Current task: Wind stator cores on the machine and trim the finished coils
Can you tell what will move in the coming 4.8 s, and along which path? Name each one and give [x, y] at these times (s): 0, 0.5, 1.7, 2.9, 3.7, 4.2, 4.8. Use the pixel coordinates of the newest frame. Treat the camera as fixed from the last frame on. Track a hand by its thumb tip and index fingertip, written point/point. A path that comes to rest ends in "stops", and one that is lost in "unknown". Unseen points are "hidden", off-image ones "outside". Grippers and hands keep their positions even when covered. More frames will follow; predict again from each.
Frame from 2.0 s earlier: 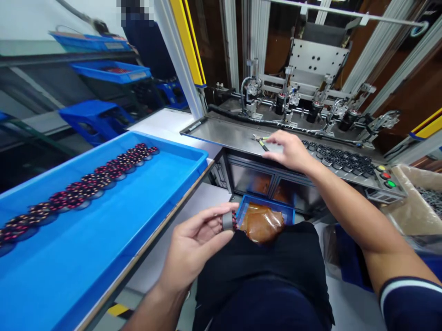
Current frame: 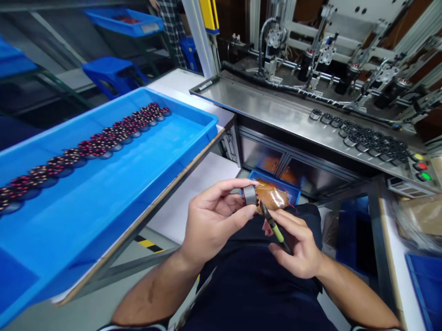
wound stator with red coils: [249, 195] [249, 194] [253, 202] [254, 203] [254, 204] stops
green and black wire cutters: [275, 229] [275, 228] [276, 225] [292, 217] [289, 246] [284, 240] [285, 238]
left hand: [256, 208]/[252, 184] [255, 205]/[250, 182] [250, 205]/[253, 194] [253, 214]/[250, 191] [250, 212]/[256, 203] [251, 216]/[251, 201] [252, 218]/[251, 202]
right hand: [272, 247]/[266, 212] [274, 244]/[267, 216] [277, 240]/[267, 210] [290, 231]/[282, 202] [297, 280]/[277, 230] [290, 274]/[268, 227] [289, 274]/[265, 235]

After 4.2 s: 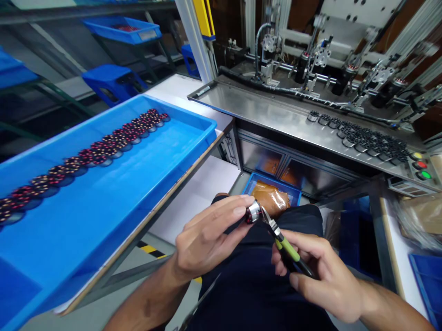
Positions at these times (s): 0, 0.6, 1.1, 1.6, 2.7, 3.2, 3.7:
wound stator with red coils: [253, 212] [254, 214] [255, 215] [254, 210] [232, 206] [224, 206] [83, 176]
green and black wire cutters: [285, 245] [286, 243] [286, 243] [290, 230] [301, 225] [303, 219] hidden
left hand: [251, 221]/[250, 209] [252, 224]/[250, 209] [251, 223]/[248, 207] [250, 222]/[247, 203] [223, 218]/[228, 180] [211, 227]/[215, 182] [100, 178]/[81, 166]
right hand: [292, 279]/[268, 233] [290, 279]/[265, 241] [291, 280]/[267, 239] [288, 255]/[274, 227] [298, 244]/[290, 221] [298, 238]/[290, 218] unknown

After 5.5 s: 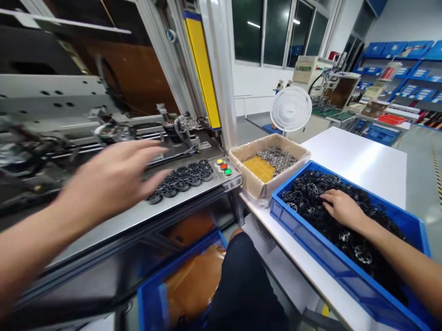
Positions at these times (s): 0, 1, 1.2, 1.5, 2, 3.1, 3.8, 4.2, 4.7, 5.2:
steel stator core: hidden hidden [265, 158] [249, 207] [299, 244] [281, 228] [284, 243] [289, 243] [295, 249] [296, 251]
black plastic end cap: hidden hidden hidden [322, 204] [311, 250] [282, 233] [277, 244] [283, 243] [289, 249] [290, 250]
left hand: [175, 168]/[167, 149] [282, 170]/[279, 167] [272, 166]/[269, 159] [258, 215]/[255, 198] [315, 268]/[304, 231] [282, 235]/[280, 218] [298, 261]/[290, 229] [305, 267]/[296, 228] [308, 273]/[303, 236] [311, 276]/[306, 237]

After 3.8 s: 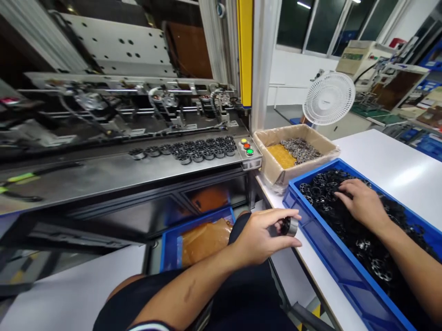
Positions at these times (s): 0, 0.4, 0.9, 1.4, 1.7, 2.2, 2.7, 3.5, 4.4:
steel stator core: [293, 226] [299, 226] [305, 233] [306, 235] [306, 235] [303, 236] [303, 237] [296, 238] [163, 155]
black plastic end cap: [286, 225] [293, 225] [298, 232] [300, 232] [299, 232] [295, 233] [296, 234] [294, 233] hidden
black plastic end cap: hidden [313, 232] [314, 236] [314, 239] [314, 239] [312, 240] [312, 243] [300, 245] [166, 154]
left hand: [304, 247]/[302, 215] [311, 254]/[310, 215] [314, 260]/[317, 222] [317, 263]/[320, 224] [316, 263]/[319, 225] [316, 262]/[313, 227] [316, 265]/[313, 227] [294, 246]/[307, 226] [173, 156]/[172, 152]
right hand: [337, 190]/[337, 190] [324, 235]/[315, 225] [318, 246]/[317, 229] [319, 250]/[316, 236] [316, 247]/[315, 235] [314, 251]/[314, 233] [313, 256]/[311, 235] [310, 253]/[307, 224] [322, 208]/[321, 201]

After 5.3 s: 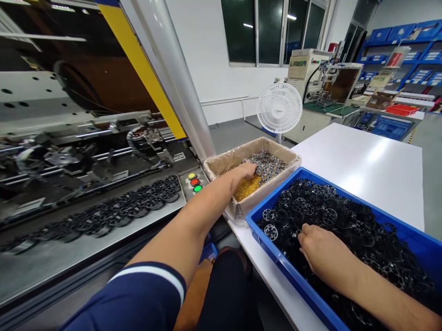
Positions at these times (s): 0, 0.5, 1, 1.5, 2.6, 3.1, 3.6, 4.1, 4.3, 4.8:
steel stator core: hidden [245, 180] [194, 301] [249, 315] [243, 323] [255, 313] [246, 302] [244, 285] [242, 296] [243, 317]
black plastic end cap: hidden hidden hidden [257, 328] [251, 330] [257, 325] [237, 307] [237, 287] [234, 298] [236, 315]
black plastic end cap: hidden hidden hidden hidden hidden hidden hidden [296, 218] [262, 313] [255, 319]
left hand: [259, 178]/[258, 172] [248, 190]/[246, 177] [207, 330]/[202, 287] outside/[261, 292] outside/[254, 296] [256, 327]/[267, 288] [264, 309]/[264, 283] [258, 317]/[257, 260] outside/[254, 269] outside/[255, 293]
right hand: [307, 242]/[301, 248] [308, 239]/[303, 239] [301, 230]/[296, 228] [268, 317]/[254, 320] outside outside/[255, 294] [301, 215]/[299, 214] [295, 227]/[292, 223] [266, 314]/[261, 324] outside

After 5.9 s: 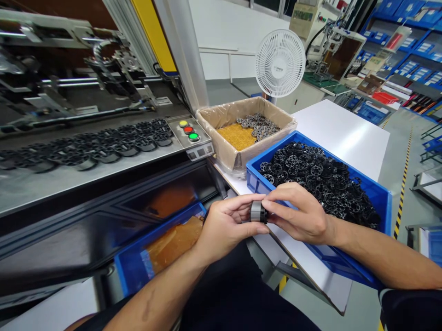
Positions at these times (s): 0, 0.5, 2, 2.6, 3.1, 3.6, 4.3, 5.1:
steel stator core: [256, 211] [254, 211] outside hidden hidden hidden hidden hidden
black plastic end cap: [264, 213] [262, 212] outside hidden hidden hidden hidden hidden
steel stator core: hidden hidden hidden hidden hidden [254, 118] [240, 207] [258, 212]
black plastic end cap: hidden hidden hidden hidden hidden hidden [270, 206] [268, 215]
left hand: [271, 234]/[267, 200] [268, 234]/[265, 199] [12, 177]/[4, 169] [225, 119]/[220, 109] [248, 133]/[247, 129] [261, 122]/[259, 118] [251, 226]/[250, 194] [272, 229]/[268, 197]
right hand: [270, 220]/[260, 207] [269, 220]/[257, 208] [280, 189]/[278, 172] [292, 191]/[285, 184] [301, 192]/[293, 194] [295, 177]/[287, 178] [272, 205]/[270, 196] [272, 221]/[264, 209]

